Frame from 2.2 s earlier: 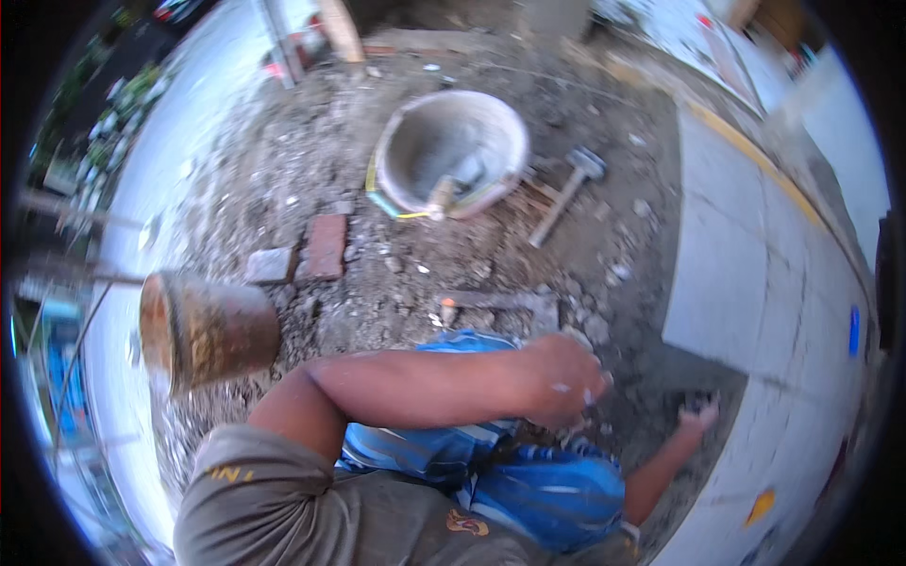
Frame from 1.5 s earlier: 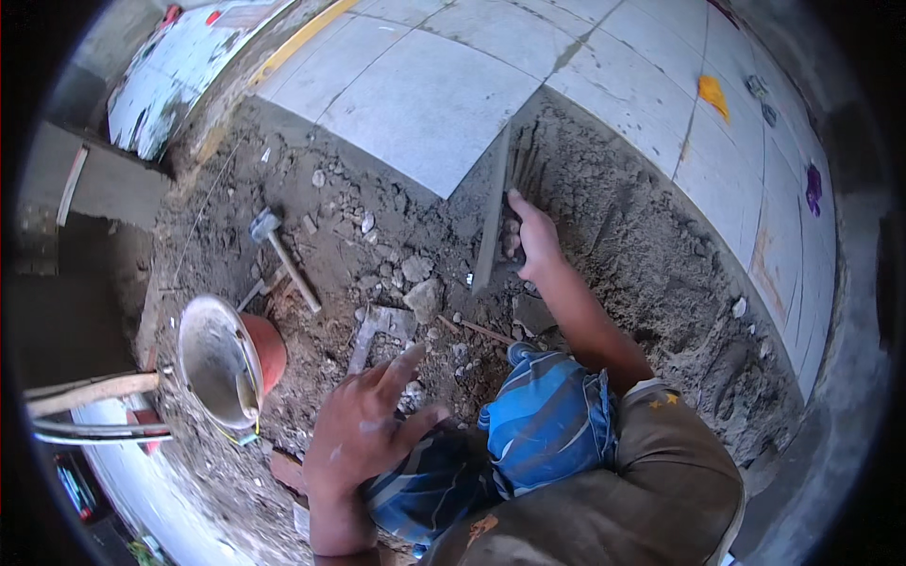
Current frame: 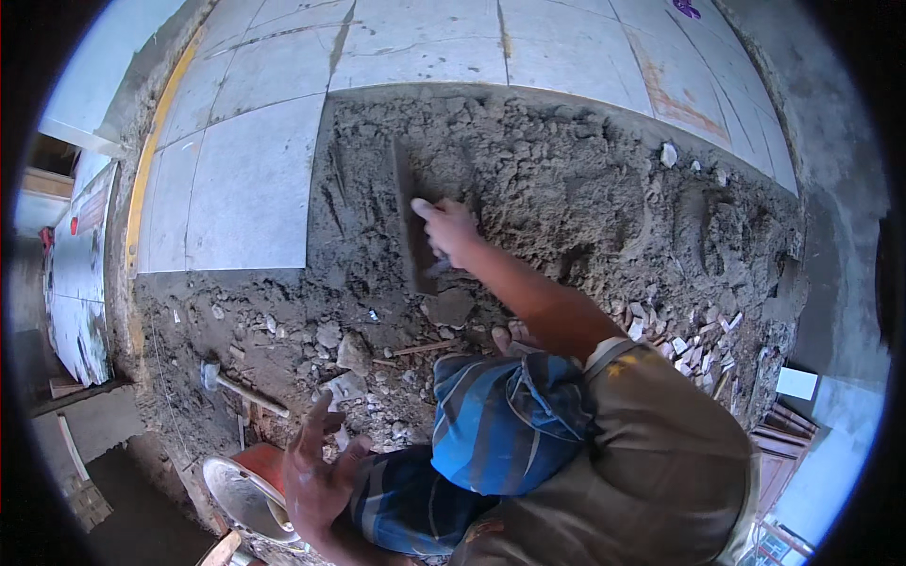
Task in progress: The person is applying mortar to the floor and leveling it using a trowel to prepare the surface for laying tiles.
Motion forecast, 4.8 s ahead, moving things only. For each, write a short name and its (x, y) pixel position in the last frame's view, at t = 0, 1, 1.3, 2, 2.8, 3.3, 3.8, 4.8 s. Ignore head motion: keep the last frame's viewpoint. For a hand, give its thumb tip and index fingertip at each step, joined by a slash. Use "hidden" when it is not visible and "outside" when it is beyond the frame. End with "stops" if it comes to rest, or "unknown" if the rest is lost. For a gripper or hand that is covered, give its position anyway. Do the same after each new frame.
rectangular steel trowel: (412, 219) (644, 257) (629, 242) (644, 254) (576, 248) (517, 162) (427, 179) (487, 150)
left hand: (370, 442)/(327, 395) (372, 397)/(347, 348) (379, 359)/(361, 312) (373, 373)/(349, 333) (390, 400)/(353, 350) (387, 432)/(340, 379) (429, 433)/(383, 363) (413, 485)/(354, 427)
right hand: (420, 202)/(428, 227) (646, 234)/(634, 252) (641, 230)/(637, 246) (643, 245)/(651, 243) (582, 241)/(597, 224) (518, 181)/(533, 167) (439, 190)/(439, 176) (478, 133)/(486, 143)

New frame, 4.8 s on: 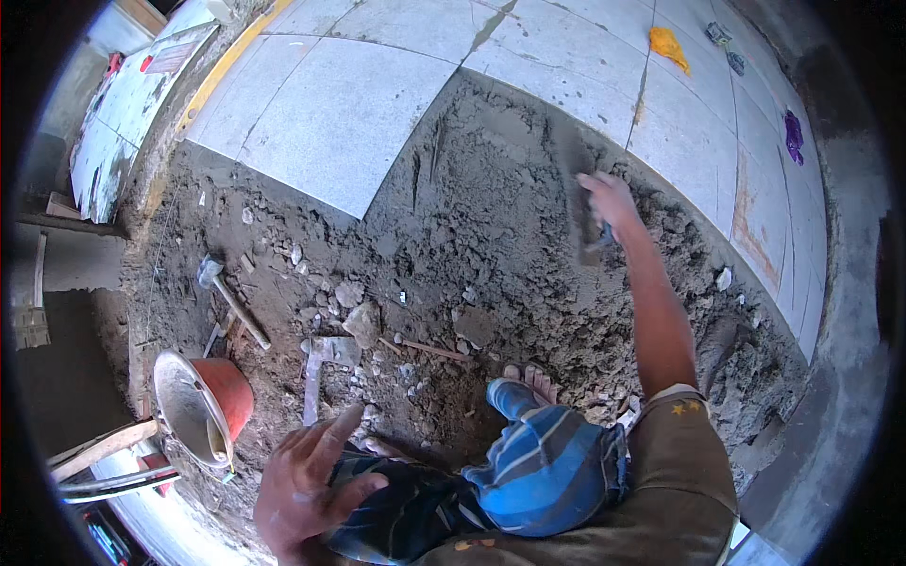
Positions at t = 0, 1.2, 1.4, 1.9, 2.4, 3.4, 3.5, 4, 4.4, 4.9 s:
rectangular steel trowel: (580, 198) (547, 117) (538, 131) (531, 106) (526, 89) (557, 166) (565, 165) (571, 222) (501, 206) (571, 292)
left hand: (390, 486)/(357, 407) (421, 452)/(377, 372) (416, 451)/(372, 374) (391, 461)/(354, 391) (402, 492)/(360, 418) (393, 420)/(356, 353) (392, 426)/(356, 356) (383, 505)/(354, 430) (388, 499)/(357, 417) (409, 460)/(387, 374)
right hand: (581, 179)/(582, 191) (518, 109)/(522, 99) (514, 118)/(522, 116) (521, 111)/(523, 101) (515, 96)/(520, 87) (541, 143)/(549, 136) (549, 149)/(557, 142) (576, 204)/(590, 210) (496, 195)/(509, 202) (584, 285)/(599, 275)

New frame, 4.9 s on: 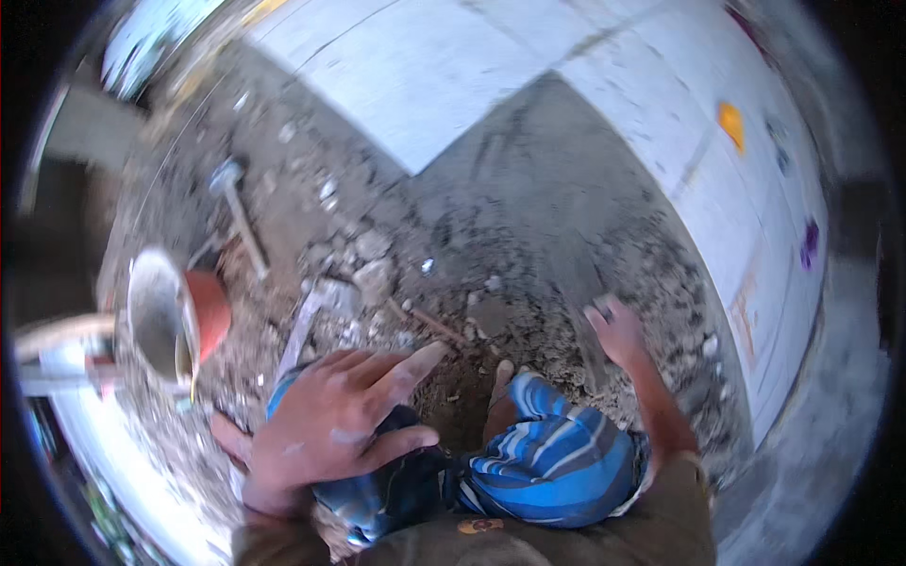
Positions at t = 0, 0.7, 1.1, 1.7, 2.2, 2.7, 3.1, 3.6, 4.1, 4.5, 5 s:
rectangular steel trowel: (583, 311) (649, 351) stops
left hand: (436, 438)/(442, 343) (401, 560)/(389, 538) outside outside (302, 556)/(292, 543) outside (380, 274)/(405, 277) (654, 388)/(638, 366) (301, 524)/(322, 520) outside outside
right hand: (598, 309)/(611, 304) (522, 342)/(533, 335) (390, 559)/(384, 541) outside (279, 540)/(281, 546) outside (484, 233)/(453, 250) (705, 375)/(685, 367) (455, 444)/(450, 426) outside (271, 561)/outside

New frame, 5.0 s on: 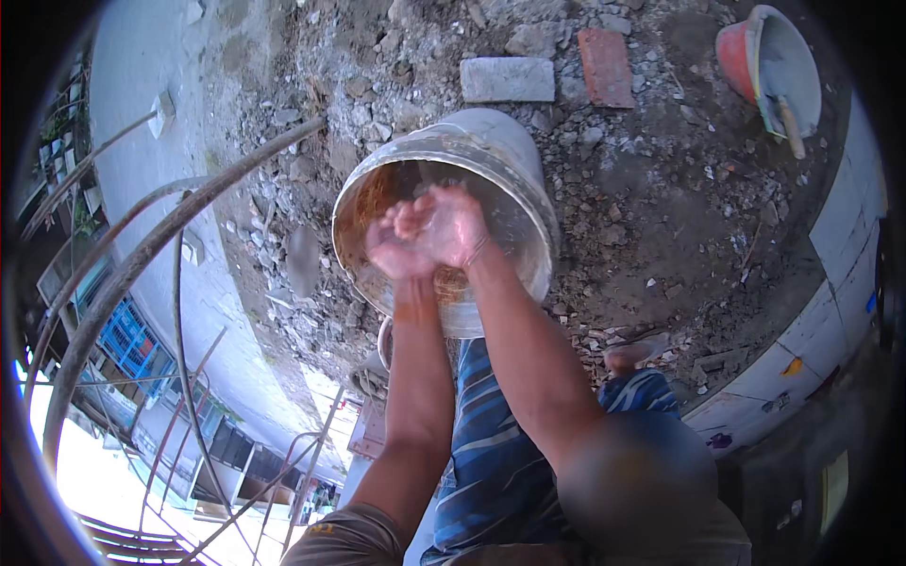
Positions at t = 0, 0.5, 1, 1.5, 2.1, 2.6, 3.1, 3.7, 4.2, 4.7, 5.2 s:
rectangular steel trowel: (722, 359) (722, 359) (722, 359) (722, 359) (722, 359) (722, 359) (722, 359) (717, 345) (714, 355) (743, 346) (724, 340)
left hand: (373, 218)/(389, 218) (728, 341)/(718, 359) (731, 362)/(727, 350) (565, 297)/(553, 267) (377, 181)/(396, 173) (750, 331)/(740, 351) (704, 343)/(708, 323) (721, 355)/(722, 335) (782, 380)/(785, 376) (770, 399)/(765, 409) (772, 401)/(768, 410)
right hand: (444, 187)/(424, 206) (741, 372)/(732, 388) (725, 395)/(721, 380) (680, 364)/(672, 347) (432, 174)/(412, 182) (752, 348)/(750, 368) (701, 365)/(695, 360) (702, 338)/(690, 339) (702, 341)/(696, 349) (722, 344)/(721, 351) (715, 321)/(708, 332)

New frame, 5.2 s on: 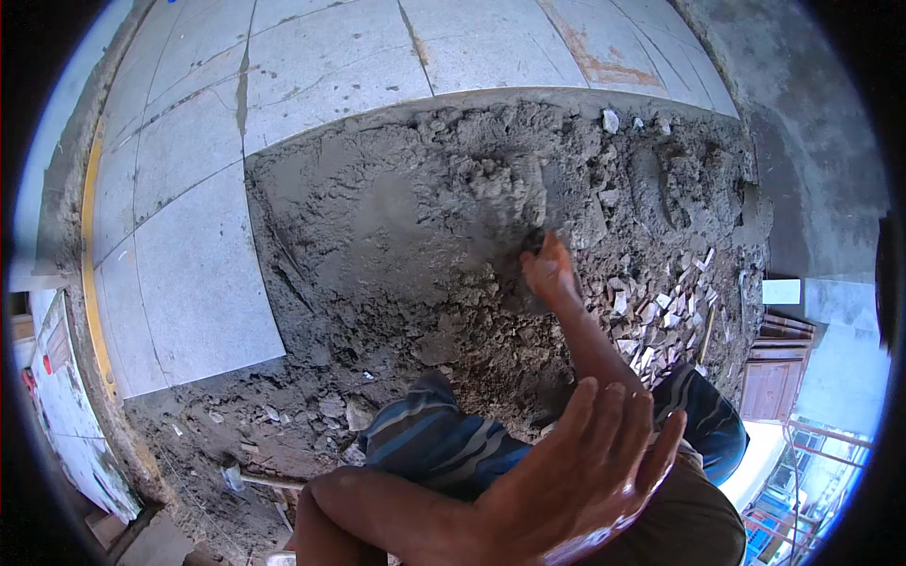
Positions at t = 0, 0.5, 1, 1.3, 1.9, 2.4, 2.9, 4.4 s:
rectangular steel trowel: (538, 219) (446, 207) (417, 253) (386, 239) (428, 223) (344, 250) (369, 232) (334, 281)
left hand: (638, 466)/(668, 419) (671, 452)/(673, 408) (660, 475)/(673, 431) (666, 446)/(667, 409) (671, 438)/(676, 395) (653, 457)/(660, 404) (629, 479)/(642, 429) outside
right hand: (524, 250)/(543, 232) (460, 255)/(469, 227) (448, 301)/(457, 271) (426, 294)/(430, 260) (464, 274)/(471, 243) (371, 266)/(373, 238) (365, 221)/(384, 219) (290, 323)/(300, 294)

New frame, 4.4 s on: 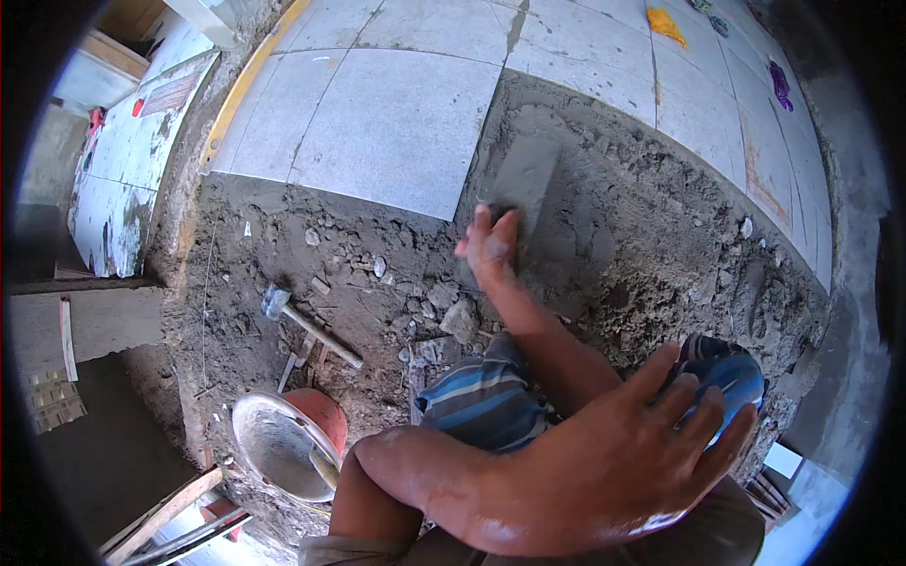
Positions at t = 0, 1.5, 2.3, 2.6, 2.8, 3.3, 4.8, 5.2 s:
rectangular steel trowel: (517, 201) (552, 173) (563, 152) (570, 122) (574, 120) (594, 151) (546, 231) (541, 224)
left hand: (685, 479)/(738, 403) (665, 388)/(721, 334) (705, 401)/(735, 353) (712, 364)/(732, 310) (715, 353)/(731, 297) (719, 355)/(734, 311) (744, 388)/(748, 360) (745, 414)/(746, 389)
right hand: (457, 206)/(478, 193) (565, 140)/(554, 161) (567, 162)/(577, 151) (563, 115)/(569, 106) (560, 105)/(567, 105) (574, 129)/(578, 129) (549, 221)/(556, 225) (546, 252)/(555, 240)

